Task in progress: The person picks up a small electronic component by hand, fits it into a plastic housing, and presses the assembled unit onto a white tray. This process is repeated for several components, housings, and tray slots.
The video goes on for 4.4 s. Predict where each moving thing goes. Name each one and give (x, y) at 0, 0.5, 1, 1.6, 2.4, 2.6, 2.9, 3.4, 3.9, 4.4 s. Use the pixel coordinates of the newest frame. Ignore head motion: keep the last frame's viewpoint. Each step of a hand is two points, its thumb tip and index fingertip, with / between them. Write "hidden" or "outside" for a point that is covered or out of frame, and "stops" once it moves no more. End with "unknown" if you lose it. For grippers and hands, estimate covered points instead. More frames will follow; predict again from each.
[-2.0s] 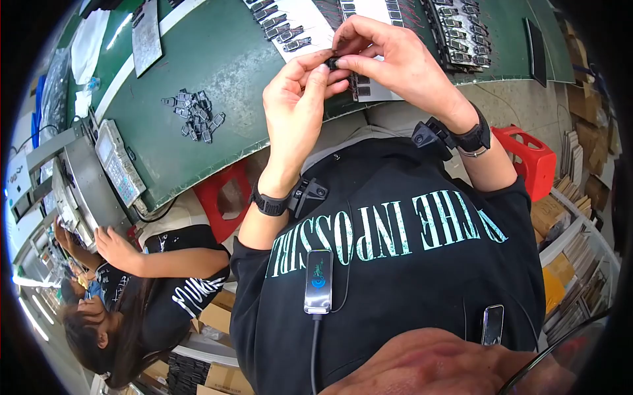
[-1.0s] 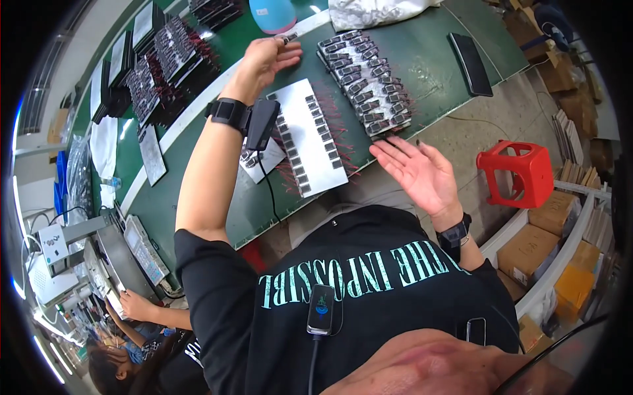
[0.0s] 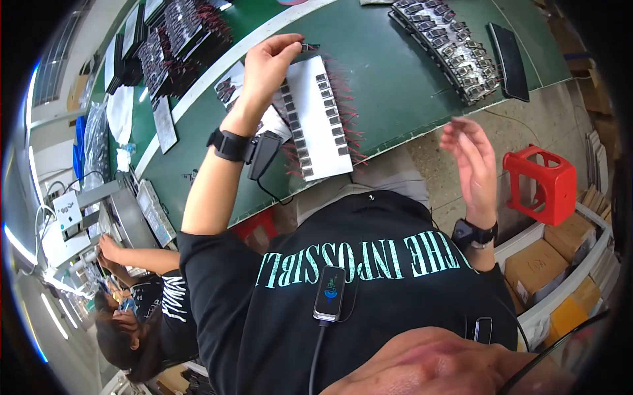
black housing with wired component: (309, 47) (300, 73) (294, 80) stops
black plastic housing: hidden hidden hidden (224, 191) (274, 149) (280, 143) (284, 147) stops
small wired electronic component: hidden hidden (311, 99) (302, 142) (277, 148) (282, 143) (285, 147) stops
left hand: (300, 44)/(303, 42) (288, 75)/(288, 68) (203, 214)/(199, 210) (229, 195)/(222, 193) (269, 152)/(272, 136) (272, 148)/(278, 134) (274, 152)/(280, 138) stops
right hand: (462, 138)/(451, 118) (322, 88)/(316, 82) (313, 93)/(310, 85) (306, 148)/(299, 137) (285, 154)/(280, 142) (289, 146)/(285, 139) (294, 146)/(292, 140) (293, 148)/(292, 144) stops

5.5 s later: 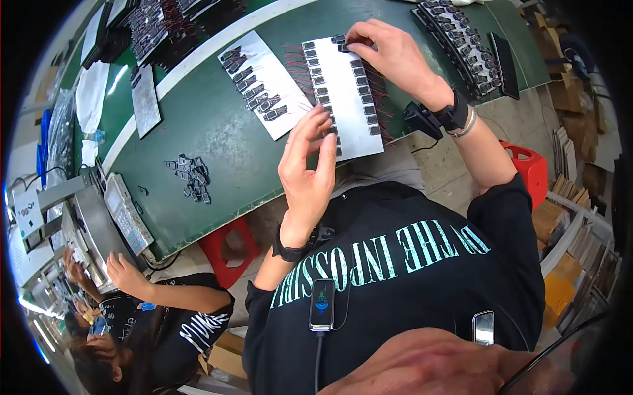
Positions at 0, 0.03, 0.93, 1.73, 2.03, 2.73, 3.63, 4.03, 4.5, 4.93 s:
pile of black plastic housings: (190, 177) (190, 177) (238, 152) (227, 147) stops
black plastic housing: hidden hidden hidden (241, 159) (284, 137) (325, 133) (338, 139) (341, 129) (362, 58) (358, 60)
small wired electronic component: hidden hidden (364, 72) (381, 76) (354, 125) (329, 131) (339, 138) (341, 129) (361, 58) (355, 60)
left hand: (331, 139)/(323, 114) (330, 141)/(323, 117) (251, 153)/(211, 141) (249, 160)/(237, 158) (289, 153)/(282, 145) (324, 142)/(320, 120) (333, 146)/(331, 133) (335, 135)/(332, 122) (336, 138)/(325, 113) (288, 162)/(286, 149)
right hand: (352, 45)/(352, 38) (351, 43)/(351, 36) (373, 73)/(371, 64) (387, 82)/(384, 69) (363, 126)/(351, 117) (342, 130)/(334, 123) (346, 139)/(339, 127) (349, 129)/(342, 113) (371, 58)/(371, 51) (367, 73)/(363, 63)

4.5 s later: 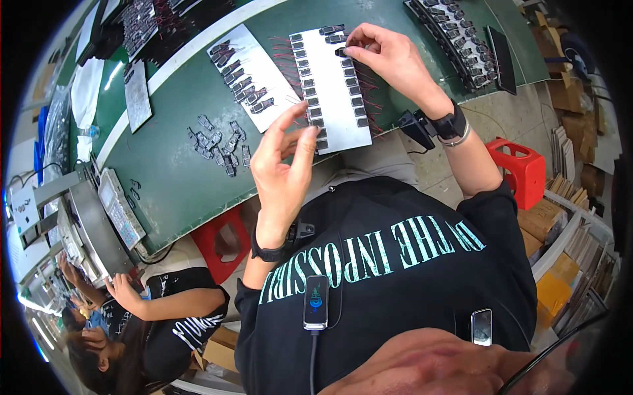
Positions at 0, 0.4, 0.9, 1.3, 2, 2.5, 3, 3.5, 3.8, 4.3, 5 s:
black plastic housing: hidden hidden (232, 150) (231, 142) (309, 135) (333, 157) (347, 62) (339, 60) (337, 64) stops
small wired electronic component: hidden hidden (348, 72) (341, 72) (310, 131) (333, 156) (345, 62) (337, 60) (334, 65) stops
black plastic housing: hidden hidden hidden hidden hidden hidden hidden hidden hidden (240, 171) (272, 129)
small wired electronic component: hidden hidden hidden hidden hidden hidden hidden hidden hidden (338, 86) (310, 117)
left hand: (312, 134)/(300, 109) (264, 159)/(261, 147) (234, 160)/(223, 153) (237, 149)/(225, 140) (308, 144)/(300, 125) (329, 169)/(324, 153) (300, 159)/(291, 135) (295, 155)/(297, 142) (227, 175)/(225, 164) (245, 178)/(234, 172) (266, 144)/(256, 127)
right hand: (350, 52)/(351, 45) (345, 67)/(341, 57) (358, 73)/(358, 62) (346, 77)/(346, 65) (321, 131)/(315, 123) (339, 165)/(331, 155) (358, 63)/(356, 54) (349, 58)/(347, 49) (344, 82)/(340, 69) (354, 82)/(353, 72) (330, 98)/(318, 92)

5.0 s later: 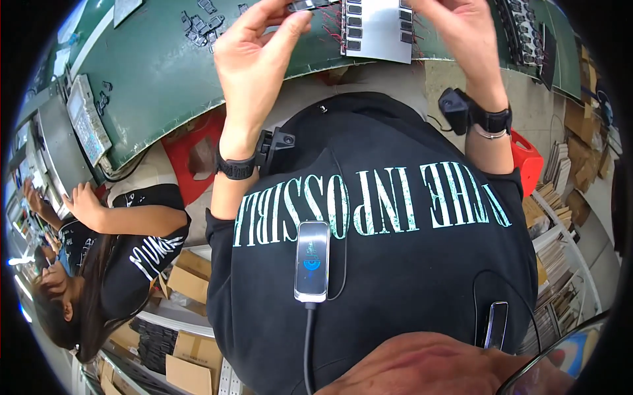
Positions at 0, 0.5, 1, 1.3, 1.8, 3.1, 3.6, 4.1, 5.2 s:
black plastic housing: (309, 5) (334, 19) (344, 29) (341, 28) (347, 32) outside stops
small wired electronic component: outside (338, 15) (345, 29) (342, 27) (348, 31) outside stops
black plastic housing: hidden hidden hidden hidden hidden hidden hidden (240, 27) (266, 6)
left hand: (293, 23)/(285, 3) (331, 32)/(324, 11) (336, 39)/(332, 21) (337, 37)/(333, 18) (340, 38)/(339, 23) (360, 27)/(360, 11) (209, 16)/(214, 4) (260, 17)/(237, 12) (262, 18)/(248, 4)
right hand: outside (353, 22)/(344, 14) (356, 26)/(351, 22) (355, 26)/(348, 21) (359, 29)/(352, 20) outside (592, 244)/(587, 247) (597, 294)/(586, 316) outside

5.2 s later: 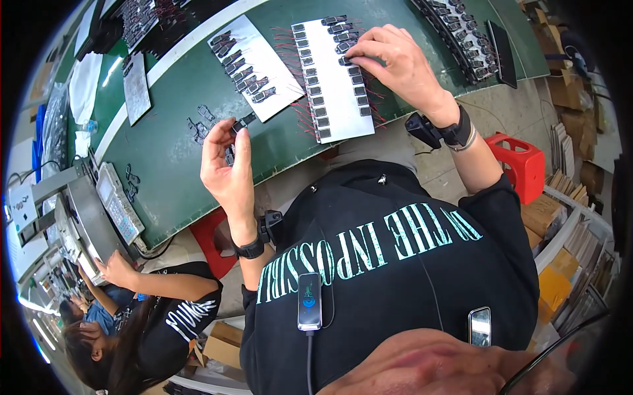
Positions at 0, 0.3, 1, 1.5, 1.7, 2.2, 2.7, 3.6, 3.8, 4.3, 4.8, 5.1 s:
black plastic housing: (243, 122) (253, 126) (289, 109) (295, 111) (297, 114) (312, 119) (314, 119) (325, 115) (351, 69) stops
small wired electronic component: hidden hidden (355, 74) (329, 85) (299, 108) (313, 118) (315, 118) (328, 114) (349, 69) (345, 72) stops
black plastic housing: hidden hidden hidden hidden hidden hidden hidden hidden hidden hidden (213, 190) (232, 158)
left hand: (243, 133)/(231, 122) (254, 137)/(238, 123) (288, 123)/(276, 105) (291, 125)/(279, 108) (299, 125)/(288, 109) (310, 128)/(302, 112) (312, 128)/(305, 112) (319, 126)/(312, 110) (310, 120)/(304, 104) (254, 148)/(253, 137) (215, 180)/(208, 181) (238, 165)/(230, 160)
right hand: (359, 59)/(354, 51) (358, 64)/(354, 56) (363, 72)/(364, 63) (336, 92)/(331, 80) (311, 113)/(304, 104) (320, 114)/(316, 112) (325, 114)/(321, 111) (345, 107)/(341, 95) (359, 72)/(356, 64) (357, 84)/(353, 74) (358, 94)/(355, 83) (370, 100)/(361, 89)

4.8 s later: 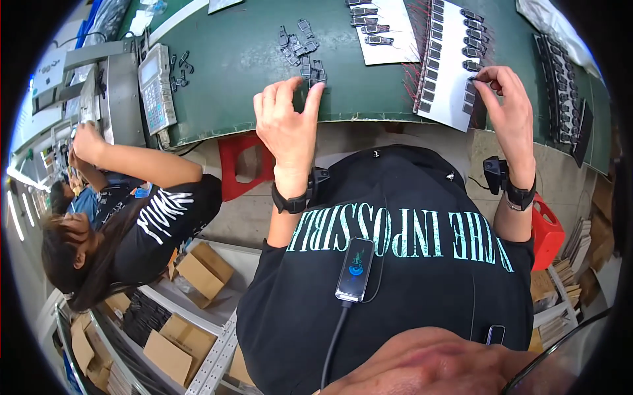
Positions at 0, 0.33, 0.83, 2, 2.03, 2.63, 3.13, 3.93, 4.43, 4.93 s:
black plastic housing: (301, 94) (349, 70) (441, 82) (452, 87) (452, 88) (454, 91) (469, 103) (499, 70) (479, 71) (479, 71)
small wired electronic component: (473, 80) (494, 87) (452, 81) (451, 87) (451, 87) (453, 90) (468, 103) (496, 68) (475, 69) (475, 69)
left hand: (308, 85)/(300, 82) (346, 81)/(340, 72) (425, 90)/(428, 69) (434, 92)/(440, 70) (434, 93)/(441, 71) (436, 92)/(443, 59) (447, 107)/(462, 73) (455, 102)/(462, 85) (324, 65)/(325, 52) (334, 79)/(326, 73)
right hand: (483, 84)/(484, 74) (498, 96)/(496, 83) (448, 89)/(441, 79) (455, 91)/(451, 81) (455, 91)/(451, 81) (449, 91)/(442, 84) (458, 111)/(456, 96) (493, 76)/(493, 68) (473, 87)/(473, 77) (487, 96)/(489, 86)

